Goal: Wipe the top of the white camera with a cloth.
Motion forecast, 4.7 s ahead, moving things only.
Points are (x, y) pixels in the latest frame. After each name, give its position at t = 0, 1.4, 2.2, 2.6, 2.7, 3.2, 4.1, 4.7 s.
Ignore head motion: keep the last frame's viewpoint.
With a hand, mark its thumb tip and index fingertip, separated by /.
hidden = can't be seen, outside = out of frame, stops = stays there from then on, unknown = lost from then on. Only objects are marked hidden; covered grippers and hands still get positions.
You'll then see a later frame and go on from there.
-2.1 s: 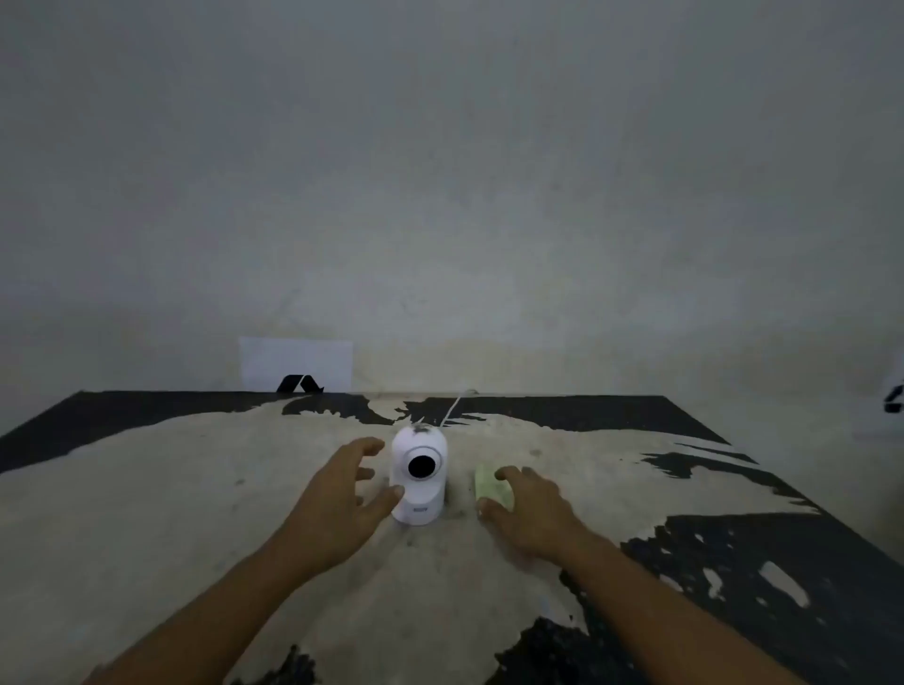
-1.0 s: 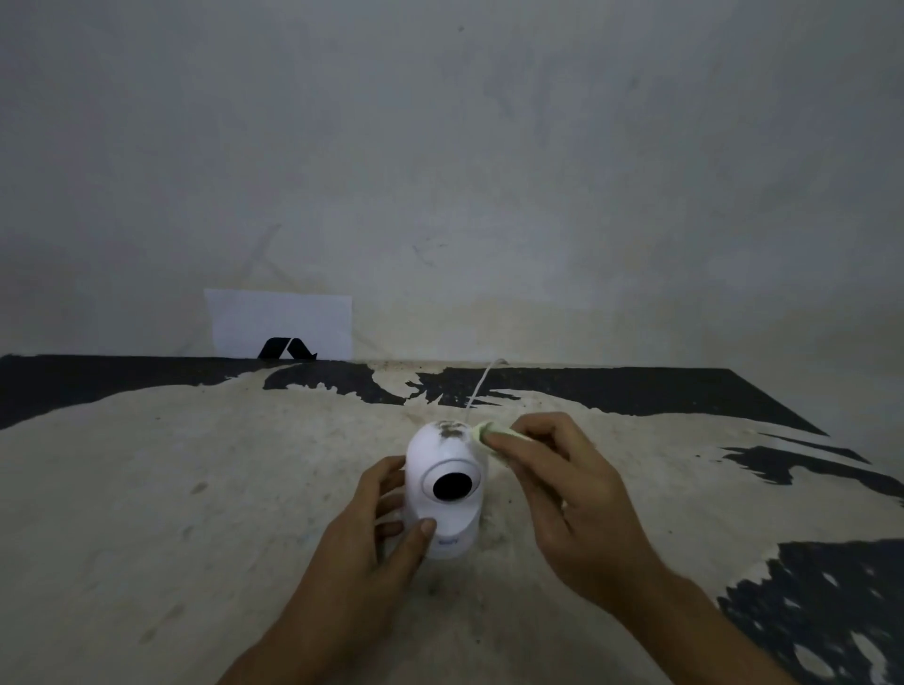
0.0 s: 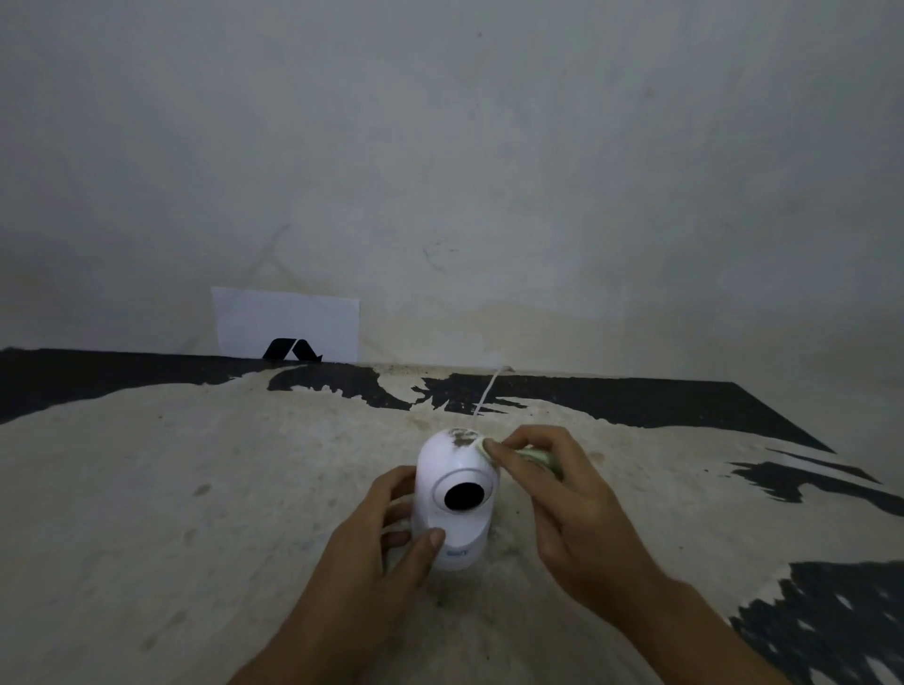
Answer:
light green cloth: (528, 456) (527, 437) (506, 449) (513, 431) (508, 431) (493, 412) (485, 404) (484, 440)
right hand: (523, 482)/(487, 439) (521, 452)/(484, 434) (503, 463)/(474, 439) (509, 447)/(475, 425) (507, 447)/(471, 426) (496, 433)/(456, 416) (498, 428)/(451, 422) (505, 445)/(474, 424)

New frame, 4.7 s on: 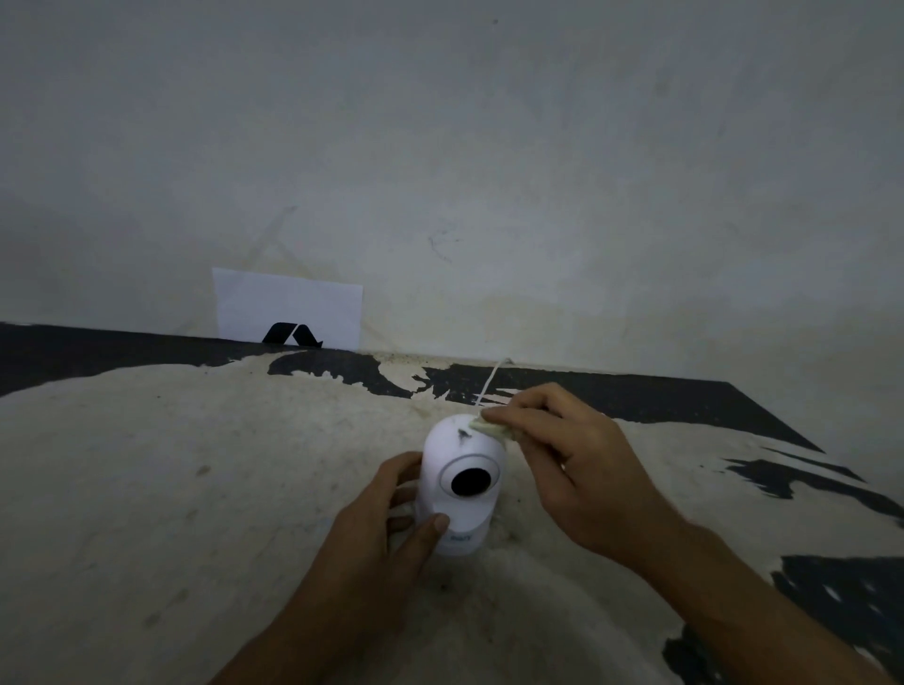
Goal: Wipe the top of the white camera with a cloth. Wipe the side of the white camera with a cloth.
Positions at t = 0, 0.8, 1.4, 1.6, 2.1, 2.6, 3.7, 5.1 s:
light green cloth: (493, 427) (517, 428) (503, 465) (525, 429) (517, 443) (507, 461) (436, 416) (441, 478)
left hand: (452, 512)/(433, 451) (451, 511)/(428, 450) (455, 517)/(430, 448) (455, 517)/(432, 451) (454, 510)/(430, 446) (425, 495)/(408, 440) (445, 454)/(460, 425) (438, 518)/(444, 498)
right hand: (515, 432)/(483, 411) (506, 455)/(486, 416) (476, 506)/(450, 470) (489, 454)/(478, 417) (496, 436)/(478, 405) (484, 452)/(481, 435) (453, 514)/(499, 421) (456, 517)/(489, 424)

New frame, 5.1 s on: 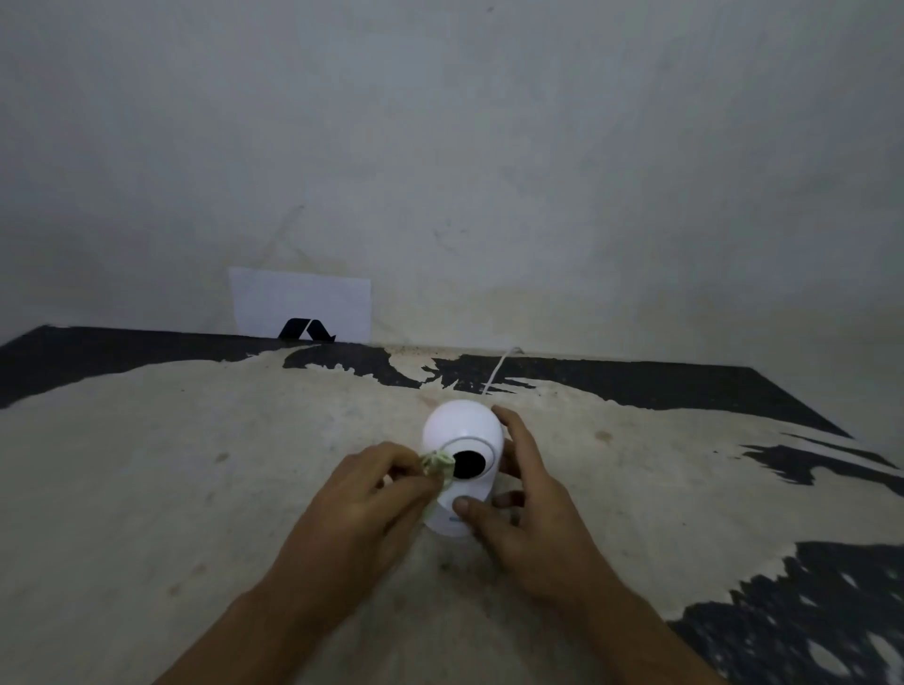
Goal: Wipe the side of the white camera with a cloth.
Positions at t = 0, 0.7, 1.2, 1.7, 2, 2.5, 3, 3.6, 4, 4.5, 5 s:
light green cloth: (436, 462) (416, 480) (411, 456) (416, 477) (425, 534) (461, 547) (455, 549) (425, 445) (415, 503) (431, 427) (443, 541)
left hand: (433, 499)/(440, 481) (416, 455)/(419, 444) (411, 431)/(416, 426) (415, 451)/(421, 443) (436, 507)/(433, 505) (470, 509)/(432, 535) (471, 503)/(427, 513) (425, 428)/(426, 407) (432, 443)/(441, 427) (431, 455)/(462, 444) (433, 505)/(456, 522)
right hand: (454, 500)/(485, 410) (454, 500)/(486, 411) (454, 500)/(487, 407) (466, 501)/(489, 409) (469, 504)/(489, 412) (502, 459)/(490, 415) (501, 458)/(491, 414) (497, 457)/(487, 414) (496, 459)/(489, 412) (496, 457)/(488, 412) (512, 457)/(504, 429)

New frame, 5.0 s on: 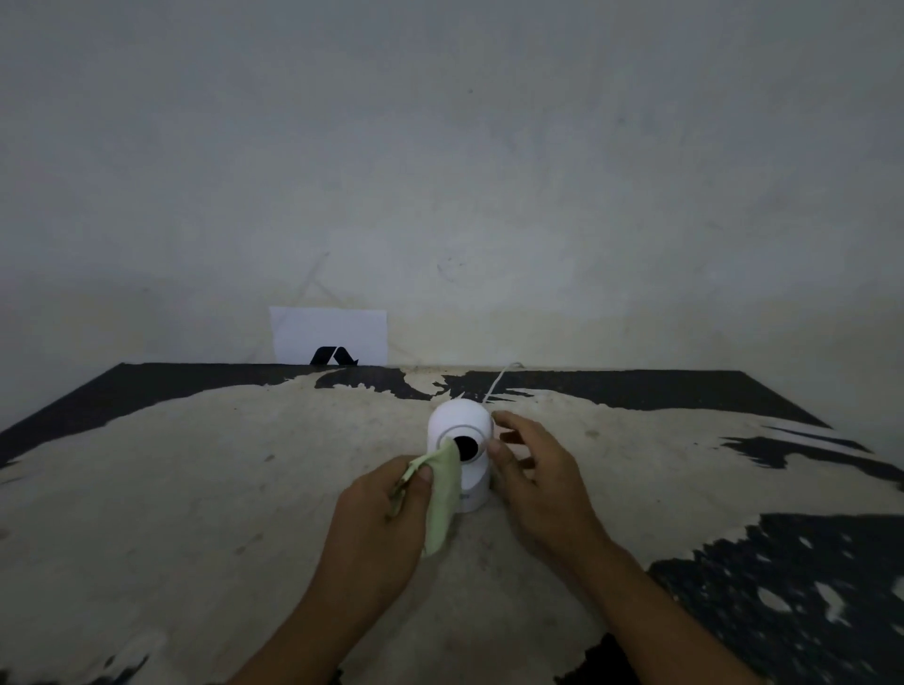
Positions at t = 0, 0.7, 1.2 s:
light green cloth: (439, 493) (561, 490) (529, 452)
left hand: (431, 466)/(450, 481) (502, 465)/(513, 443) (465, 493)/(428, 434)
right hand: (498, 439)/(492, 418) (588, 464)/(576, 461) (546, 437)/(553, 431)

